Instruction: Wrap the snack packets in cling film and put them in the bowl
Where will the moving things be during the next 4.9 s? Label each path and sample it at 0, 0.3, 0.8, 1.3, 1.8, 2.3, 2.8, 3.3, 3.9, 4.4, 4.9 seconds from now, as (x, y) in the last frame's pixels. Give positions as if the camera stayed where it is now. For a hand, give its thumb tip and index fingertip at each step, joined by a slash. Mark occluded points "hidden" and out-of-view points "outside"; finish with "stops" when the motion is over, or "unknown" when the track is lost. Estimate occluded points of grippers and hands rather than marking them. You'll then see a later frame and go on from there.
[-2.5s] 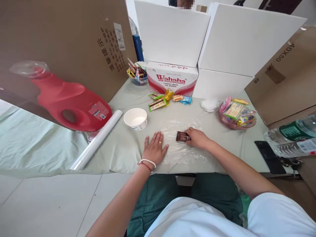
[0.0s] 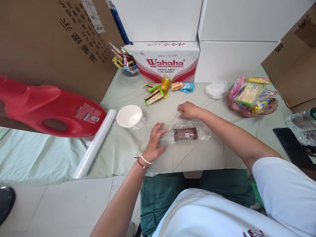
brown snack packet: (186, 134) (186, 134) (178, 134) (188, 132) (184, 131) (181, 128) (213, 125) (266, 91) (269, 93) stops
cling film sheet: (185, 130) (186, 130) (175, 133) (191, 132) (187, 132) (182, 128) (215, 125) (268, 91) stops
cling film sheet: (216, 90) (216, 90) (216, 90) (216, 90) (216, 90) (216, 90) (216, 90) (216, 90) (215, 88) (218, 80) (202, 143)
left hand: (163, 146)/(168, 133) (167, 132)/(165, 130) (163, 129)/(162, 129) (185, 138)/(186, 130) (184, 142)/(187, 130) (170, 153)/(173, 146) (165, 151)/(166, 145) (165, 151)/(166, 144) (165, 152)/(166, 145) (165, 154)/(165, 151) (206, 154)/(189, 133)
right hand: (179, 118)/(177, 111) (178, 115)/(178, 115) (182, 138)/(173, 136) (192, 143)/(186, 142) (199, 128)/(199, 129) (167, 136)/(173, 128) (217, 122)/(210, 117) (270, 87)/(265, 88) (223, 76)/(220, 68) (224, 87)/(222, 89) (208, 145)/(203, 142)

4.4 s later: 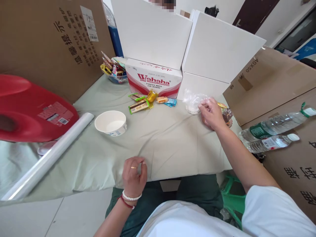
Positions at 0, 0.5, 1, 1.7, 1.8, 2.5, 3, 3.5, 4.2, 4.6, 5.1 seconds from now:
cling film sheet: (194, 101) (181, 150) (178, 146) (166, 154) (165, 151) (175, 155) (170, 149) (168, 150) (169, 153) (167, 149) (165, 151)
left hand: (145, 161)/(146, 158) (184, 159)/(170, 141) (165, 148)/(163, 148) (144, 136)/(143, 139) (143, 136)/(138, 134) (159, 148)/(154, 137) (150, 136)/(148, 137) (153, 152)/(159, 147) (158, 153)/(158, 139) (153, 146)/(153, 136) (152, 148)/(152, 136)
right hand: (198, 106)/(197, 107) (186, 149)/(182, 149) (182, 152)/(179, 153) (186, 132)/(187, 136) (185, 130)/(185, 134) (185, 132)/(185, 136) (187, 132)/(187, 135) (186, 132)/(187, 135) (176, 137)/(173, 134) (173, 160)/(168, 151) (155, 115)/(151, 114)

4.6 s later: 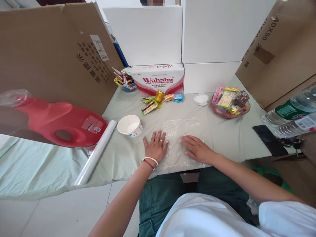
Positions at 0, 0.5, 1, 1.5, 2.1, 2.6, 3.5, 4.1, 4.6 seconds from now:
cling film sheet: (180, 143) (177, 145) (175, 145) (174, 146) (182, 147) (180, 146) (180, 133) (183, 134) (179, 134)
green-edged cracker packets: (150, 106) (150, 106) (146, 106) (141, 103) (177, 140) (178, 142) (181, 141) stops
right hand: (186, 152)/(180, 144) (163, 112)/(161, 113) (149, 111)/(153, 106) (147, 104)/(147, 100) (184, 143)/(181, 136) (184, 145)/(179, 137) (200, 131)/(198, 132) (179, 122)/(179, 118) (189, 135)/(188, 137)

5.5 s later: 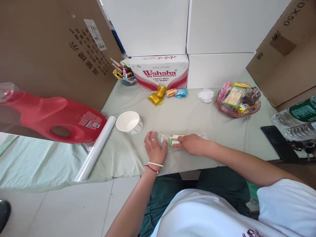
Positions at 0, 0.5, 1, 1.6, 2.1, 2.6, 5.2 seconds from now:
cling film sheet: (177, 140) (186, 138) (185, 140) (175, 140) (178, 136) hidden (245, 91)
green-edged cracker packets: (178, 141) (181, 138) (183, 140) (175, 140) (178, 136) hidden (245, 91)
left hand: (164, 140)/(159, 132) (181, 145)/(182, 138) (185, 153)/(187, 141) (167, 164)/(174, 158) (167, 160)/(171, 159) (168, 159)/(171, 157) (154, 156)/(153, 147)
right hand: (182, 145)/(175, 146) (185, 150)/(180, 151) (197, 136)/(197, 137) (167, 148)/(171, 139) (178, 141)/(175, 137) unknown

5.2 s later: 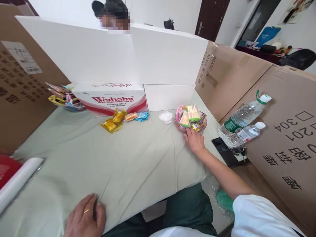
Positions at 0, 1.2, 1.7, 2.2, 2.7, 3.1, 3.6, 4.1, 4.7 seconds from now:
pink bowl of snacks: (191, 120) (201, 101) (197, 91) stops
crumpled cling film piece: (166, 117) (166, 117) (166, 117) (166, 117) (172, 117) (148, 162) (123, 192) (134, 179) (147, 181)
white wad of cling film: hidden hidden hidden hidden (158, 124) (158, 124) (158, 120) (163, 115) (163, 115)
right hand: (186, 134)/(186, 128) (197, 108)/(196, 109) (190, 99)/(189, 96) (171, 114)/(171, 113) (172, 116)/(174, 117) (145, 166)/(148, 165) (158, 124)/(158, 120) (136, 189)/(135, 182) (151, 189)/(152, 180)

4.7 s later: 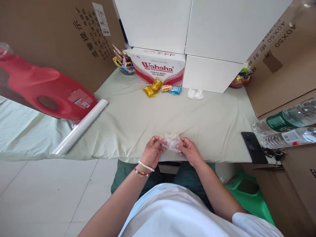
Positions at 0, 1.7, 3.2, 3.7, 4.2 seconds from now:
crumpled cling film piece: (171, 142) (199, 143) (188, 150) (194, 133) (198, 123)
clear plastic bowl: (126, 65) (121, 78) (170, 132) (226, 99) (222, 99)
left hand: (165, 140)/(160, 142) (124, 87)/(123, 88) (161, 130)/(164, 131) (123, 132)/(118, 126) unknown
right hand: (175, 147)/(175, 143) (200, 141)/(201, 140) (189, 139)/(185, 130) (228, 109)/(225, 107) (204, 120)/(200, 121)

